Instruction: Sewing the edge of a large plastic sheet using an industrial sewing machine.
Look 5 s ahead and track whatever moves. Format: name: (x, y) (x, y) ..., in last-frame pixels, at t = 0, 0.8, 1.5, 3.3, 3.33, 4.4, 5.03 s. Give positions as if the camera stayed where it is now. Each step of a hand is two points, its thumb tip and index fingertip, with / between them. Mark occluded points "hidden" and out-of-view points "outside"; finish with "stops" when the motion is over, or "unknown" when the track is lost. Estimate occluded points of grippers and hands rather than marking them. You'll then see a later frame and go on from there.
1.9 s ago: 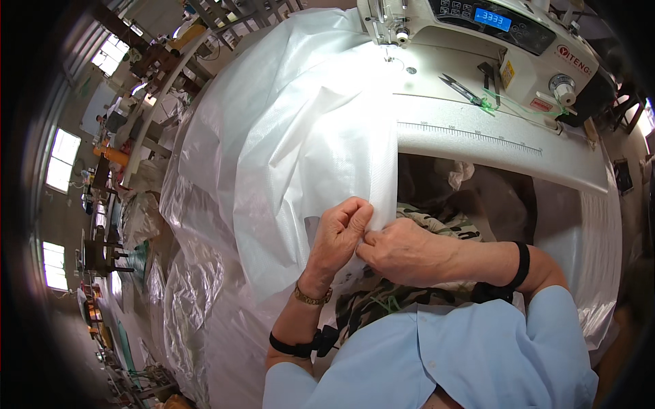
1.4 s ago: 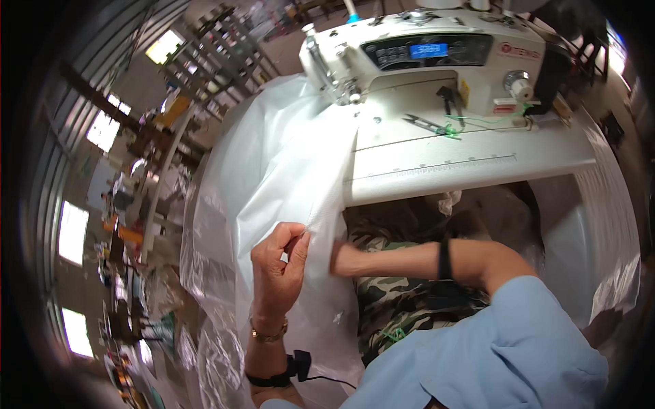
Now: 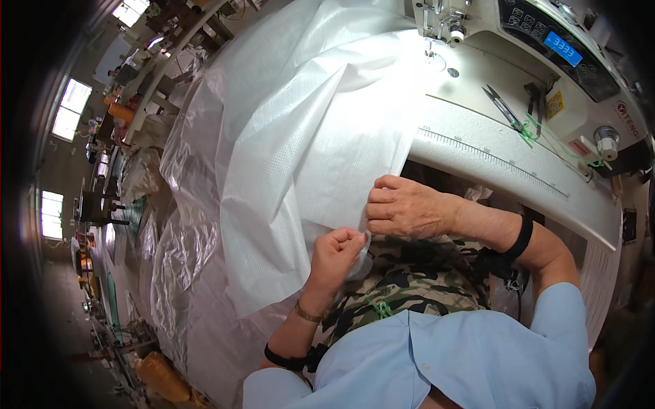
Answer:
large white plastic sheet with clear liner: (302, 164) (294, 154) (299, 144) (302, 109) (307, 108) (304, 102) (301, 105)
left hand: (366, 240)/(364, 238) (365, 230)/(370, 205) (358, 233)/(361, 217) (418, 95)/(411, 98) (417, 95)/(410, 99) (415, 84)/(411, 82) (415, 87)/(408, 83)
right hand: (381, 233)/(382, 226) (381, 199)/(395, 177) (403, 153)/(414, 122) (430, 89)/(423, 82) (431, 88)/(424, 82) (426, 92)/(423, 85) (429, 96)/(423, 89)

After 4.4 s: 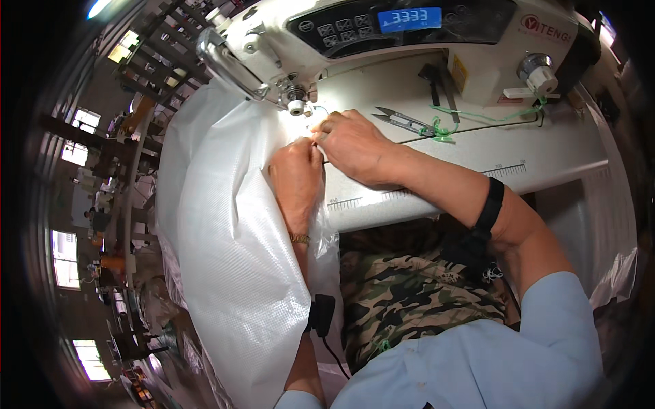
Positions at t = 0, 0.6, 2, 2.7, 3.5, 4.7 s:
large white plastic sheet with clear liner: (233, 225) (233, 229) (254, 234) (275, 224) (257, 265) (251, 274)
left hand: (315, 148)/(312, 148) (318, 150)/(311, 150) (249, 274)/(250, 264) (236, 186)/(229, 193) (183, 249)/(157, 229) (319, 321)/(310, 324)
right hand: (328, 150)/(324, 144) (333, 151)/(327, 145) (344, 141)/(337, 128) (346, 140)/(340, 124) (341, 166)/(328, 156) (342, 279)/(353, 276)

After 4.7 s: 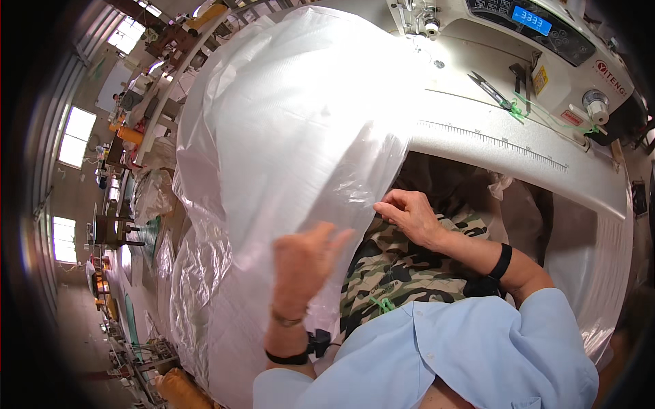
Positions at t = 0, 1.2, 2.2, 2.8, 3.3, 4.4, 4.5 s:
large white plastic sheet with clear liner: (287, 169) (294, 155) (278, 183) (302, 160) stops
left hand: (347, 232)/(332, 235) (189, 213)/(184, 213) (110, 288)/(100, 282) (260, 278)/(264, 270) (302, 279)/(306, 260) (300, 193)/(304, 198) (293, 188)/(294, 194)
right hand: (377, 206)/(384, 211) (380, 235)/(382, 250) (341, 245)/(341, 231) (337, 220)/(335, 225) (360, 263)/(369, 254) (382, 209)/(368, 209) (385, 210)/(378, 214)

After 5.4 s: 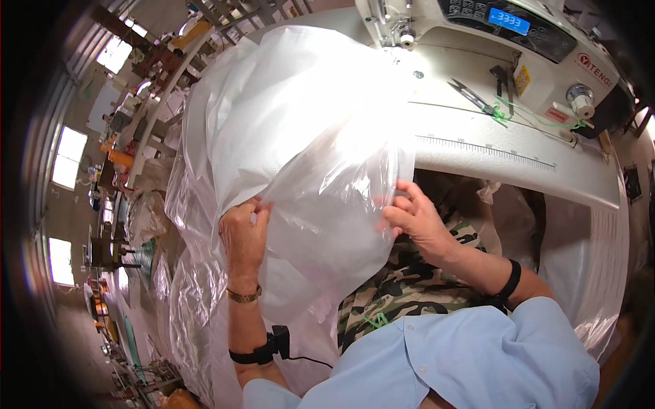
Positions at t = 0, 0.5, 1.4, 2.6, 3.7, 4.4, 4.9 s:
large white plastic sheet with clear liner: (292, 174) (294, 170) (296, 157) (293, 168) (300, 170) (293, 164) (292, 162)
left hand: (268, 207)/(259, 210) (257, 196)/(245, 187) (182, 114)/(190, 110) (359, 254)/(357, 237) (356, 217)/(349, 224) (366, 222)/(369, 231) (368, 203)/(365, 216)
right hand: (385, 206)/(385, 187) (401, 225)/(392, 237) (386, 83)/(392, 70) (387, 177)/(386, 171) (396, 231)/(399, 235) (365, 243)/(373, 234) (362, 250)/(369, 241)

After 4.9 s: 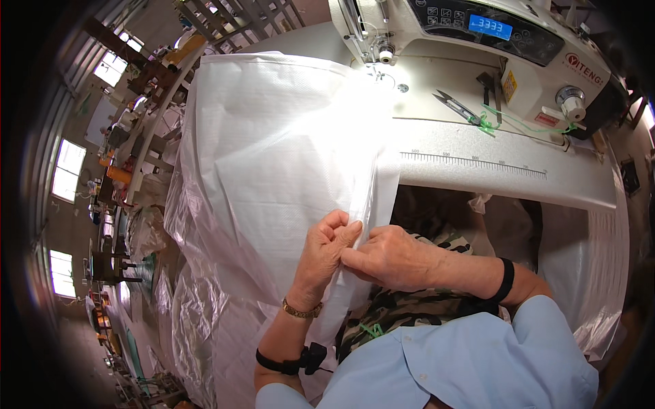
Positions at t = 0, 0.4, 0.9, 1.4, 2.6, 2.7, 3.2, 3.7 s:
large white plastic sheet with clear liner: (281, 184) (281, 190) (280, 201) (275, 201) (270, 177) (271, 181) (269, 189) (268, 196)
left hand: (356, 221)/(354, 234) (352, 220)/(353, 225) (361, 220)/(361, 227) (363, 227)/(363, 232) (327, 236)/(328, 237) (330, 236)/(331, 236) (337, 234)/(337, 234) (336, 233)/(336, 232)
right hand: (353, 267)/(359, 258) (345, 281)/(343, 274) (376, 231)/(381, 235) (361, 271)/(376, 268) (327, 253)/(329, 250) (350, 228)/(357, 223) (378, 107)/(380, 103) (381, 108)/(375, 107)

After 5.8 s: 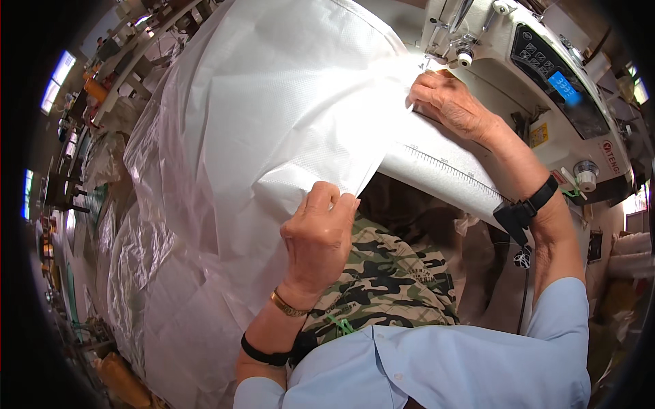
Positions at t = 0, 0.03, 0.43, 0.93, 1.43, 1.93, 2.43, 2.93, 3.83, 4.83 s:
large white plastic sheet with clear liner: (266, 158) (266, 159) (261, 162) (273, 155) (275, 155) (274, 154) (269, 143) (275, 121) (261, 159) (293, 182)
left hand: (351, 204)/(351, 198) (350, 204)/(351, 197) (346, 217)/(360, 194) (388, 231)/(396, 208) (375, 229)/(384, 209) (384, 211)/(389, 196) (381, 205)/(383, 200) (389, 150)/(388, 149) (335, 122)/(331, 97) (337, 126)/(335, 98)
right hand: (419, 105)/(414, 100) (420, 105)/(416, 101) (417, 100)/(413, 97) (420, 106)/(435, 89) (413, 109)/(425, 102) (416, 101)/(425, 99) (419, 106)/(418, 95) (414, 111)/(413, 95) (418, 108)/(420, 89) (431, 281)/(434, 278)

